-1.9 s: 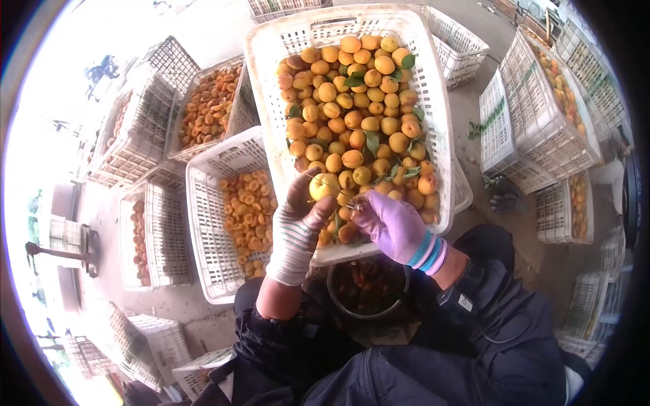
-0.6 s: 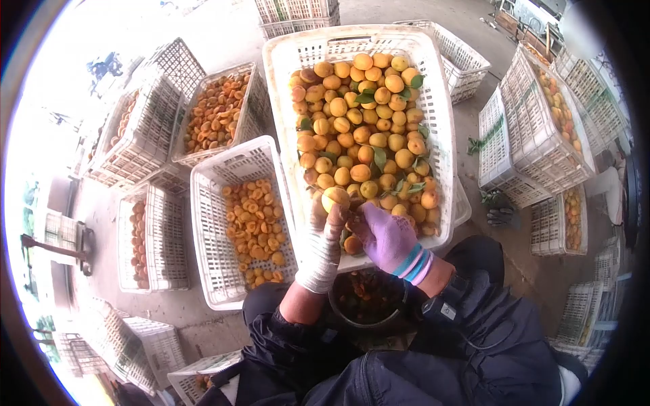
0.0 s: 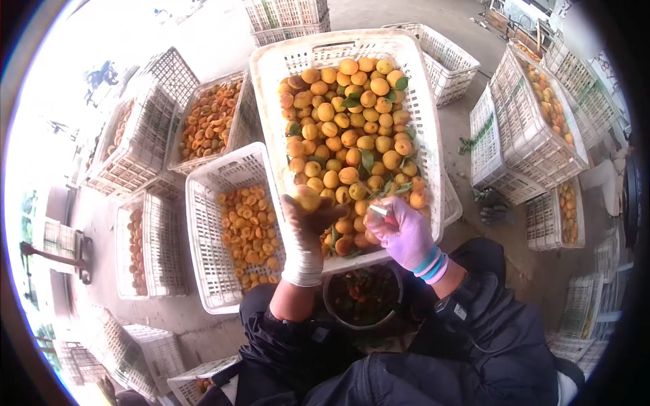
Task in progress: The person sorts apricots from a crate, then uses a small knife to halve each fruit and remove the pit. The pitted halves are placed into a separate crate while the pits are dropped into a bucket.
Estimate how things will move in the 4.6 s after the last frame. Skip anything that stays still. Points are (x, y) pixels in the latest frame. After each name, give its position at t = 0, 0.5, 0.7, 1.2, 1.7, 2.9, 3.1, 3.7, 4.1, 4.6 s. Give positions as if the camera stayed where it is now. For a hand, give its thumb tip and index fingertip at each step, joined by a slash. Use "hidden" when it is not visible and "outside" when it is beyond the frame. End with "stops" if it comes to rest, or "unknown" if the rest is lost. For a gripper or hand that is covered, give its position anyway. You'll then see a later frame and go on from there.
curved knife with red handle: (379, 211) (356, 201) (349, 217) (362, 189) (389, 178) (406, 165) (370, 193) (371, 259) (404, 210) (390, 201)
yellow apricot: (307, 199) (346, 206) (338, 215) (330, 220) (340, 219) (361, 229) (350, 228) (282, 218) hidden hidden
left hand: (282, 192)/(322, 189) (343, 204)/(346, 190) (336, 201)/(348, 193) (301, 199)/(337, 197) (318, 195)/(346, 192) (342, 199)/(360, 202) (333, 194)/(352, 197) (294, 205)/(277, 190) (349, 244)/(343, 230) (365, 216)/(351, 186)
right hand: (368, 219)/(373, 208) (348, 212)/(354, 195) (342, 220)/(346, 201) (356, 198)/(341, 192) (375, 192)/(365, 184) (390, 158)/(398, 188) (352, 213)/(351, 188) (380, 269)/(372, 262) (395, 225)/(397, 226) (386, 216)/(382, 212)

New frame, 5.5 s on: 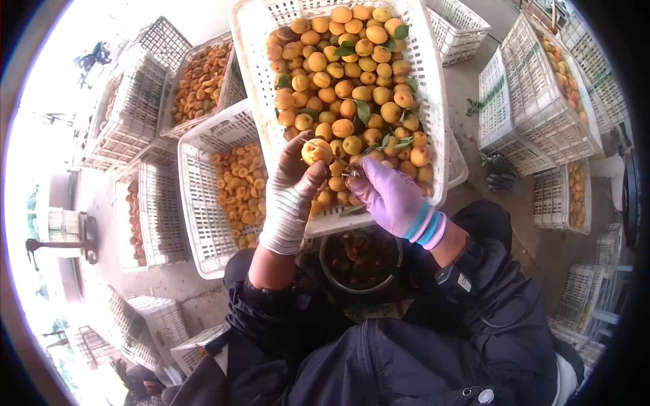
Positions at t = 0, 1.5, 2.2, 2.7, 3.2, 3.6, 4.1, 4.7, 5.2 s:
curved knife with red handle: (350, 173) (340, 185) (348, 149) (327, 179) (365, 138) (379, 128) (377, 103) (411, 113) (414, 115)
yellow apricot: (317, 152) (289, 152) (333, 164) (324, 174) (326, 174) (335, 172) (337, 176) (347, 183) (340, 192)
left hand: (329, 159)/(314, 128) (260, 147)/(310, 131) (325, 165)/(320, 137) (311, 154)/(330, 142) (317, 151)/(337, 148) (335, 159)/(342, 147) (323, 151)/(346, 152) (325, 154)/(353, 158) (322, 160)/(345, 167)
right hand: (354, 175)/(361, 166) (348, 185)/(356, 173) (335, 168)/(338, 146) (317, 185)/(321, 163) (353, 153)/(340, 146) (368, 137)/(357, 133) (344, 100)/(335, 112) (376, 98)/(365, 132) (385, 94)/(392, 139)

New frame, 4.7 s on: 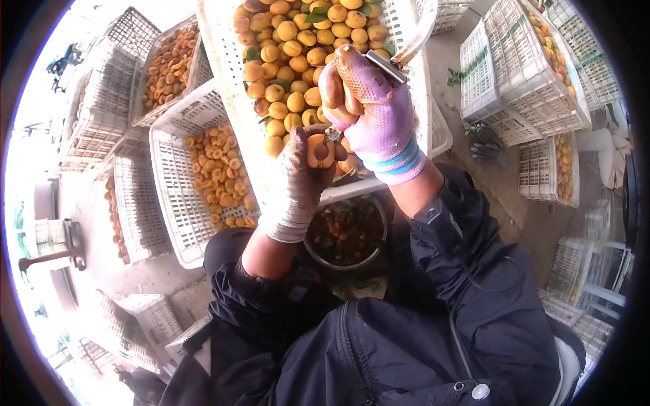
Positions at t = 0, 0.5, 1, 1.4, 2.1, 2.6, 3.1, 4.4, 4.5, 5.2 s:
curved knife with red handle: (389, 66) (393, 68) (367, 70) (304, 148) (410, 98) (380, 102) (335, 108) (322, 132) (321, 134) (319, 140)
yellow apricot: (321, 151) (314, 161) (307, 146) (290, 152) hidden hidden hidden hidden hidden hidden
yellow apricot: hidden hidden hidden hidden hidden (348, 137) (305, 140) (283, 121) (282, 120) (278, 123)
left hand: (294, 120)/(327, 124) (290, 126)/(318, 134) (294, 122)/(311, 122) (262, 126)/(291, 131) (310, 169)/(296, 162) (362, 134)/(352, 110) (336, 139)/(309, 113) (304, 122)/(283, 96) (301, 122)/(283, 91) (257, 117)/(281, 92)
right hand: (347, 51)/(337, 89) (358, 47)/(368, 96) (327, 68)/(326, 100) (301, 155)/(300, 138) (405, 106)/(382, 110) (379, 101)/(360, 108) (335, 109)/(323, 121) (325, 139)/(326, 133) (324, 140)/(328, 134) (312, 144)/(329, 137)

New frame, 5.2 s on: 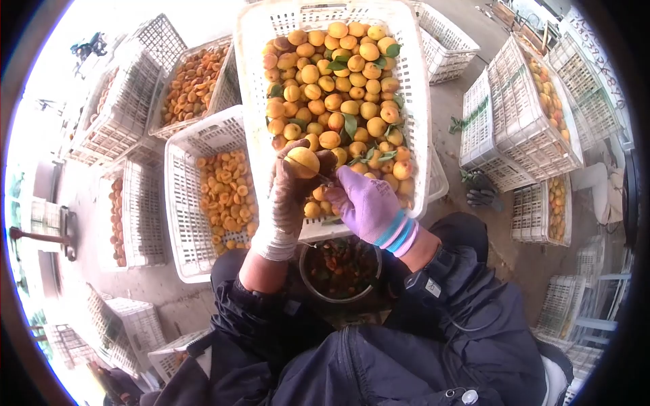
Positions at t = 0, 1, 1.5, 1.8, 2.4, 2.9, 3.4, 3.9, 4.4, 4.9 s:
curved knife with red handle: (333, 181) (327, 186) (343, 157) (330, 178) (340, 157) (341, 164) (343, 159) (333, 175) (404, 132) (418, 133)
yellow apricot: (302, 162) (292, 161) (327, 172) (326, 172) (324, 172) (330, 180) (334, 176) (323, 194) hidden hidden
left hand: (287, 156)/(306, 135) (269, 152)/(313, 146) (322, 171)/(317, 144) (311, 161)/(324, 148) (306, 159)/(328, 164) (322, 168)/(347, 182) (333, 175)/(348, 177) (312, 170)/(330, 173) (249, 166)/(233, 152) (361, 207)/(347, 186)
right hand: (328, 183)/(341, 179) (333, 194)/(342, 181) (335, 175)/(338, 153) (322, 180)/(327, 159) (331, 179)/(326, 148) (335, 182)/(327, 161) (335, 176)/(326, 159) (323, 192)/(323, 164) (396, 137)/(382, 137) (415, 132)/(401, 140)

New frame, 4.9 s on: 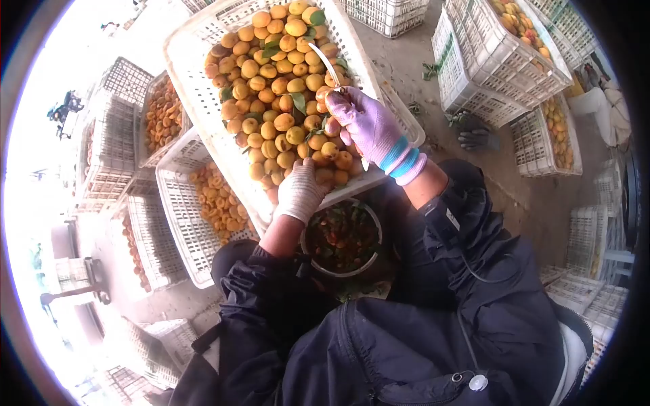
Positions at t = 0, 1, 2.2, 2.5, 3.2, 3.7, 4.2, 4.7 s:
curved knife with red handle: (339, 89) (271, 153) (267, 163) (268, 161) (269, 135) (255, 171) (271, 137) (292, 112)
yellow apricot: hidden (241, 143) (232, 153) (237, 151) (268, 152) (268, 160) (267, 168) (274, 152)
left hand: (331, 178)/(313, 161) (238, 145)/(235, 127) (212, 156)/(233, 134) (232, 146)/(243, 134) (261, 153)/(281, 148) (260, 147)/(276, 134) (243, 148)/(278, 146) (245, 146)/(280, 138)
right hand: (331, 90)/(327, 103) (269, 159)/(282, 156) (265, 168)/(278, 160) (272, 166)/(280, 156) (266, 152)/(269, 135) (253, 174)/(249, 151) (267, 149)/(263, 144) (288, 118)/(277, 121)

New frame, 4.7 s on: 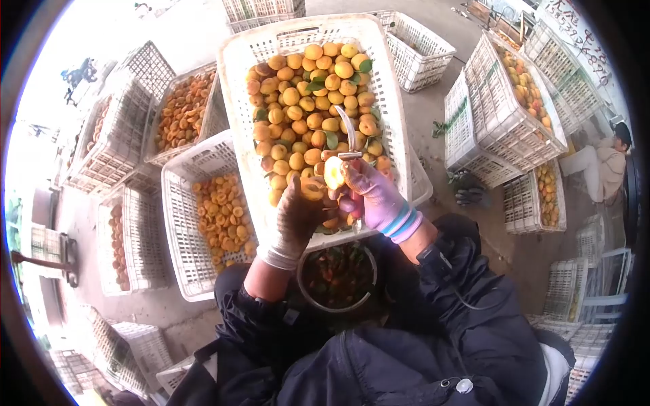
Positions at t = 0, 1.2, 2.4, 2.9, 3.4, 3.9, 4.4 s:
curved knife with red handle: (351, 153) (320, 189) (357, 149) (346, 182) (396, 215) (415, 274) (457, 243)
yellow apricot: (321, 185) (311, 193) (322, 202) hidden hidden hidden (382, 283)
left hand: (290, 172)/(324, 173) (287, 170)/(316, 166) (311, 180)/(314, 165) (329, 193)/(316, 164) (333, 226)/(330, 204) (382, 255)/(351, 233) (382, 267)/(375, 236)
right hand: (350, 159)/(332, 158) (312, 201)/(309, 169) (336, 153)/(329, 161) (317, 186)/(321, 186) (378, 221)/(372, 213) (408, 273)/(408, 268) (456, 238)/(442, 262)

